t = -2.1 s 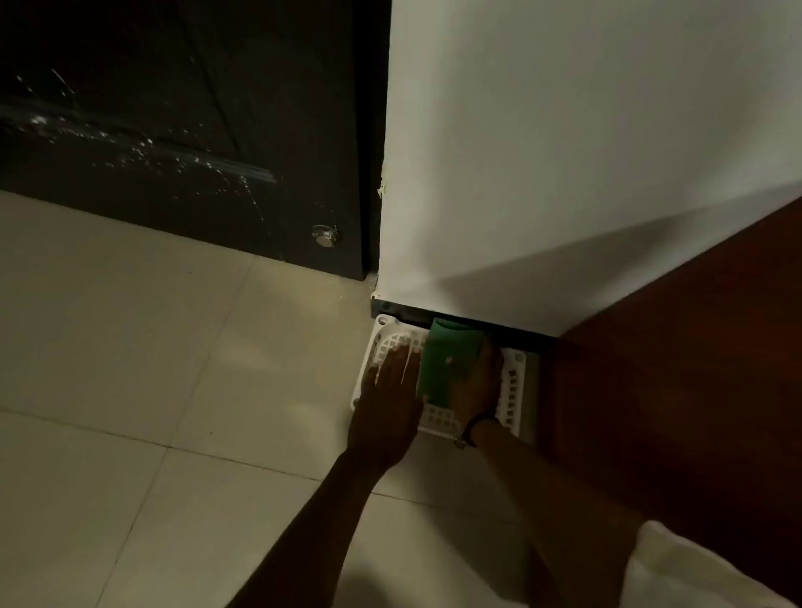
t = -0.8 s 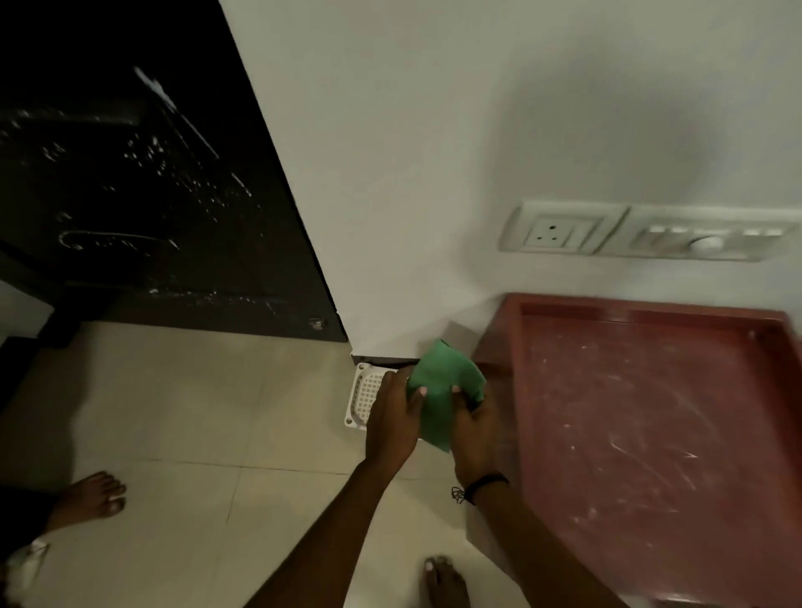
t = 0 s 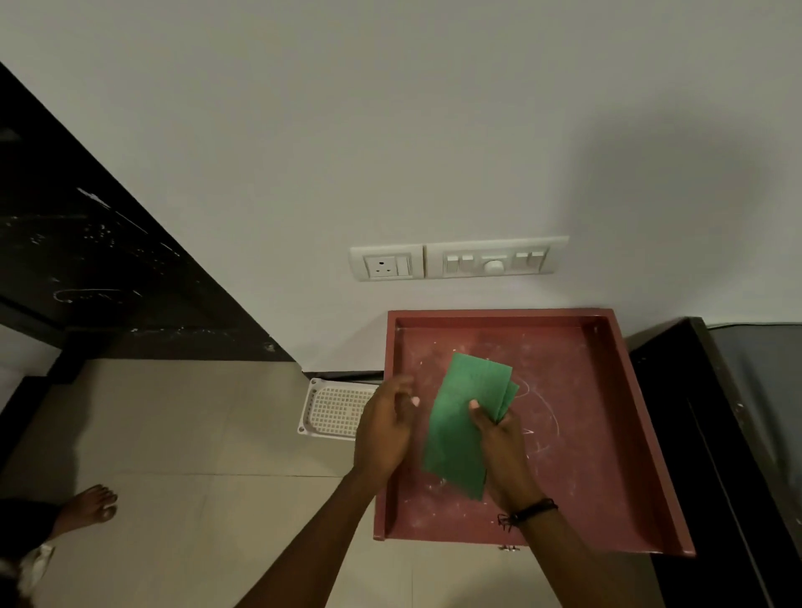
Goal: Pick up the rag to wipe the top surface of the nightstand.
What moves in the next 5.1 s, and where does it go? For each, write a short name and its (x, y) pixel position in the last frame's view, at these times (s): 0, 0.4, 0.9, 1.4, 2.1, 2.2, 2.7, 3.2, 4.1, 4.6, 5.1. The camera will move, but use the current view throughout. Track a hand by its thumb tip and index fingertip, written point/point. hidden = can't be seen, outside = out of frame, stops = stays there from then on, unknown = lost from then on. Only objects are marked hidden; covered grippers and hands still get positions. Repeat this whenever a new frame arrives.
green cleaning rag: (469, 417) (481, 409) (443, 390) (447, 401) (453, 441) (448, 495) (440, 364) (454, 476) (459, 346) (441, 550) (500, 534)
left hand: (415, 397)/(415, 382) (410, 425)/(392, 395) (401, 412)/(390, 377) stops
right hand: (471, 403)/(462, 398) (480, 418)/(480, 390) (438, 399)/(429, 362) (414, 422)/(413, 389) (413, 477)/(406, 440) (419, 536)/(403, 497) (417, 380)/(411, 355) (428, 514)/(417, 472) (437, 360)/(431, 340) (408, 573)/(401, 545) (477, 568)/(466, 515)

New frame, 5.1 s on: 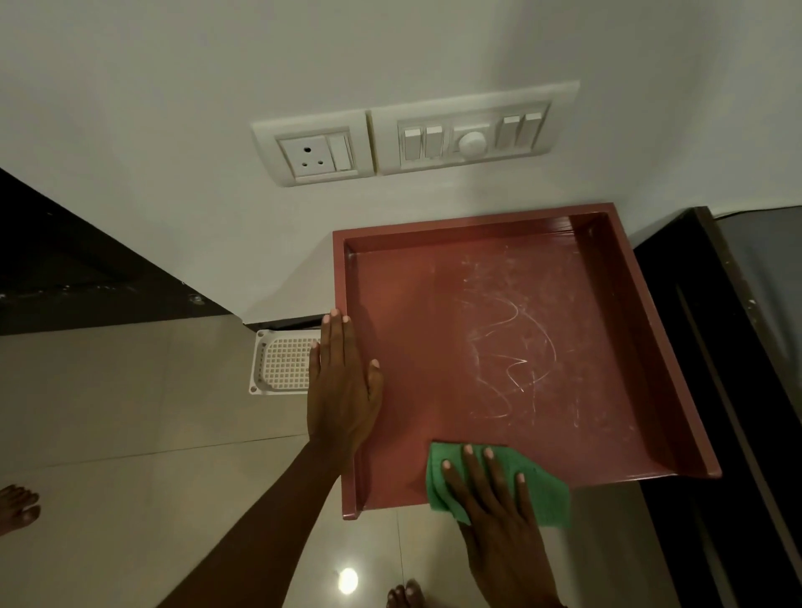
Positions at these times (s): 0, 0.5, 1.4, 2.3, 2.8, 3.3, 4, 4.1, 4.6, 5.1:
green cleaning rag: (496, 483) (459, 292) (491, 391) (522, 380) (548, 402) (536, 270) (584, 412) (580, 353) (508, 282) (588, 333)
left hand: (369, 360)/(344, 321) (371, 362)/(345, 320) (371, 362)/(344, 321) (467, 371)/(451, 325) (476, 372)/(462, 330) (478, 375)/(463, 330) (511, 349)/(498, 317) (507, 348)/(495, 314) (481, 324)/(463, 297) (494, 340)/(472, 311)
right hand: (472, 525)/(455, 467) (435, 300)/(427, 275) (466, 420)/(449, 381) (489, 402)/(479, 365) (529, 429)/(506, 389) (512, 280)/(502, 259) (571, 437)/(554, 387) (556, 365)/(555, 326) (487, 304)/(474, 277) (565, 352)/(561, 318)

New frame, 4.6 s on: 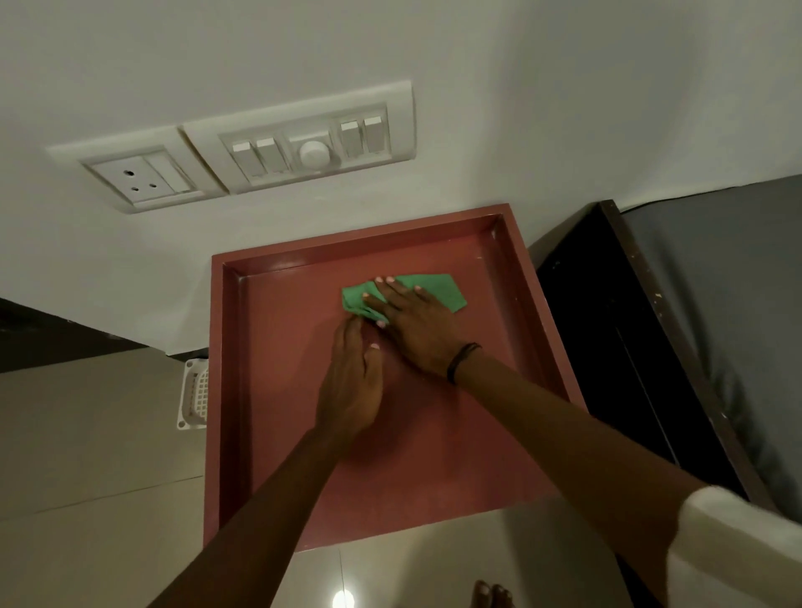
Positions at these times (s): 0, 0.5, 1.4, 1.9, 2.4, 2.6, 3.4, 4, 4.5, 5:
green cleaning rag: (403, 296) (485, 344) (512, 353) (442, 464) (479, 402) (481, 336) (362, 448) (225, 346) (225, 288) (261, 275)
left hand: (369, 344)/(354, 316) (387, 360)/(368, 330) (399, 390)/(388, 349) (398, 385)/(389, 350) (382, 379)/(377, 349) (370, 380)/(369, 346) (261, 428)/(264, 394) (214, 431)/(196, 386) (246, 439)/(221, 390) (252, 423)/(252, 387)
right hand: (382, 321)/(369, 292) (461, 366)/(459, 329) (495, 368)/(508, 330) (413, 489)/(429, 435) (463, 430)/(453, 380) (461, 350)/(465, 308) (341, 478)/(330, 428) (224, 350)/(192, 320) (230, 296)/(200, 282) (275, 284)/(241, 253)

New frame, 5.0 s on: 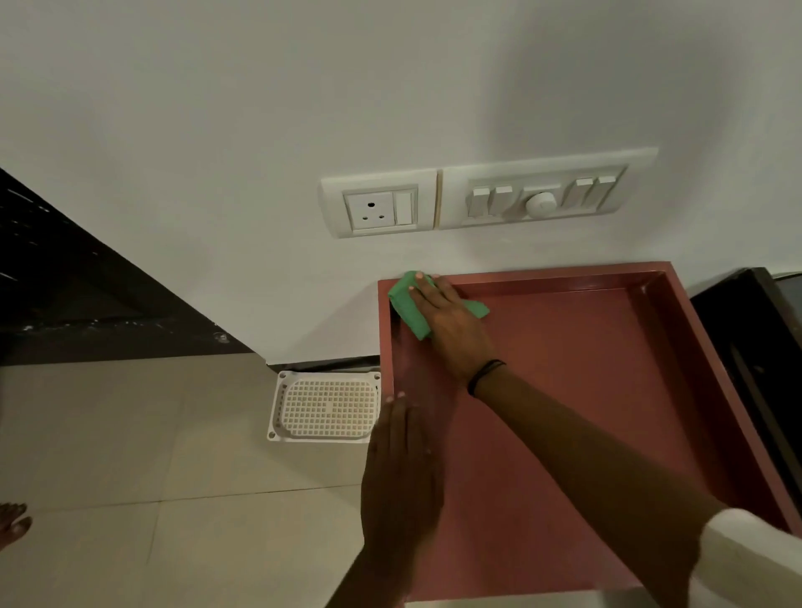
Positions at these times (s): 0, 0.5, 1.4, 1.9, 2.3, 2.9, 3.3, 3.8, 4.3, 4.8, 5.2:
green cleaning rag: (427, 305) (521, 296) (627, 290) (628, 351) (690, 356) (692, 374) (651, 302) (671, 383) (728, 531) (609, 507) (745, 584)
left hand: (427, 453)/(419, 415) (409, 391)/(407, 347) (419, 395)/(408, 360) (589, 433)/(574, 379) (595, 492)/(578, 418) (586, 490)/(573, 413) (587, 493)/(577, 414) (589, 499)/(573, 421) (590, 486)/(570, 411) (552, 463)/(564, 445) (535, 496)/(560, 482)
right hand: (439, 315)/(411, 281) (546, 308)/(527, 275) (641, 308)/(638, 272) (646, 365)/(627, 334) (715, 373)/(693, 336) (719, 401)/(708, 353) (666, 319)/(663, 285) (703, 389)/(681, 373) (743, 551)/(736, 516) (574, 522)/(567, 498) (714, 584)/(706, 544)

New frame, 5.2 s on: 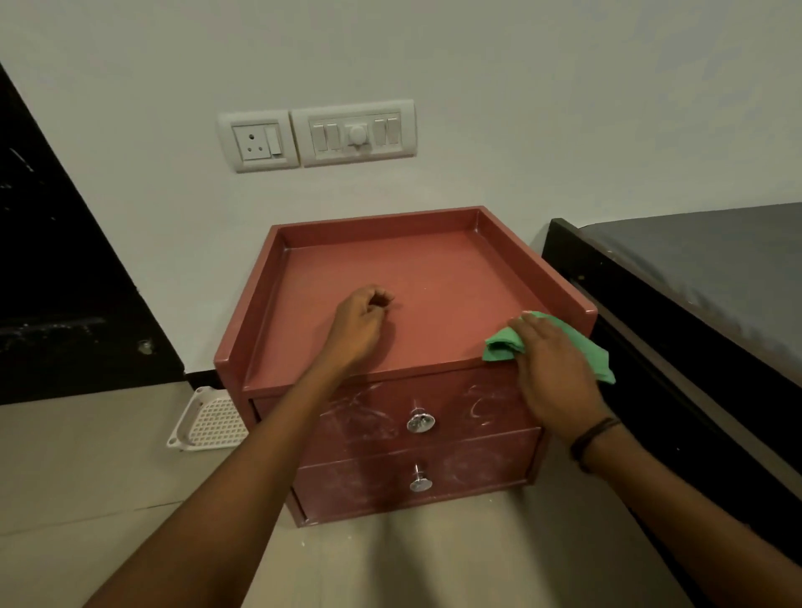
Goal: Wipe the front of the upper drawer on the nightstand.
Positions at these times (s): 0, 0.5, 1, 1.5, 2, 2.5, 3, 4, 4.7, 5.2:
green cleaning rag: (549, 343) (445, 380) (411, 410) (372, 421) (377, 428) (388, 463) (385, 464) (354, 439) (453, 481) (421, 427)
left hand: (373, 312)/(393, 300) (373, 315)/(394, 308) (331, 351)/(329, 324) (312, 462)/(314, 421) (279, 436)/(279, 377) (272, 442)/(278, 374) (292, 443)/(276, 381) (298, 437)/(277, 380) stops
right hand: (527, 353)/(513, 323) (430, 402)/(417, 352) (414, 414)/(388, 374) (356, 445)/(333, 404) (389, 448)/(362, 412) (400, 484)/(362, 457) (401, 481)/(372, 444) (345, 469)/(315, 441) (471, 458)/(462, 448) (440, 444)/(410, 422)

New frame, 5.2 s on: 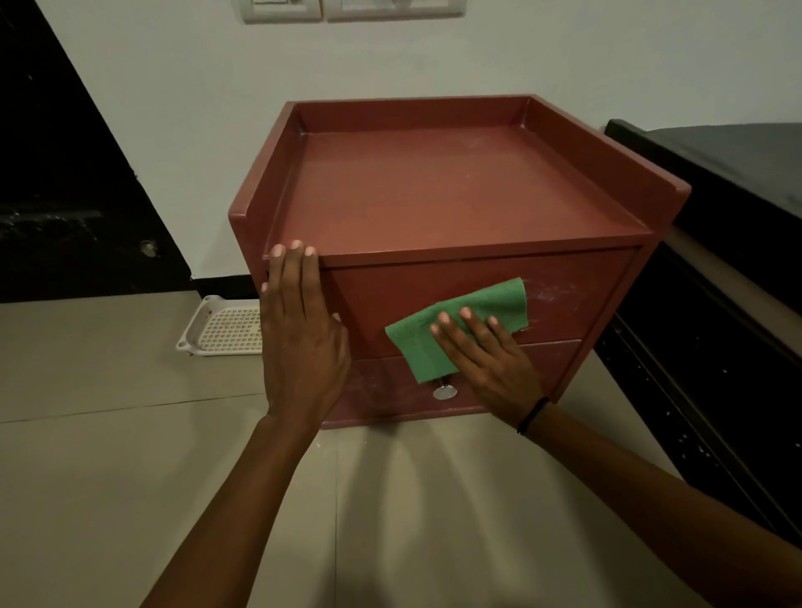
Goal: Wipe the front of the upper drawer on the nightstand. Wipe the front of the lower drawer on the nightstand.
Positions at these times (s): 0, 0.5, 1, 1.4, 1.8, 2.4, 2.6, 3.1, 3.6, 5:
green cleaning rag: (456, 326) (491, 347) (452, 318) (452, 320) (460, 313) (651, 288) (544, 286) (567, 271) (539, 329) (447, 365)
left hand: (325, 317)/(302, 249) (332, 312)/(302, 249) (331, 312)/(302, 249) (325, 317)/(301, 249) (380, 309)/(344, 250) (401, 310)/(380, 252) (398, 311)/(380, 252) (398, 309)/(379, 252) (403, 311)/(378, 253) (383, 362)/(370, 302)
right hand: (476, 345)/(445, 320) (495, 347)/(491, 313) (459, 327)/(434, 307) (471, 361)/(459, 301) (460, 339)/(425, 315) (618, 332)/(657, 300) (520, 313)/(548, 270) (542, 306)/(571, 258) (502, 343)/(545, 324) (460, 405)/(453, 356)

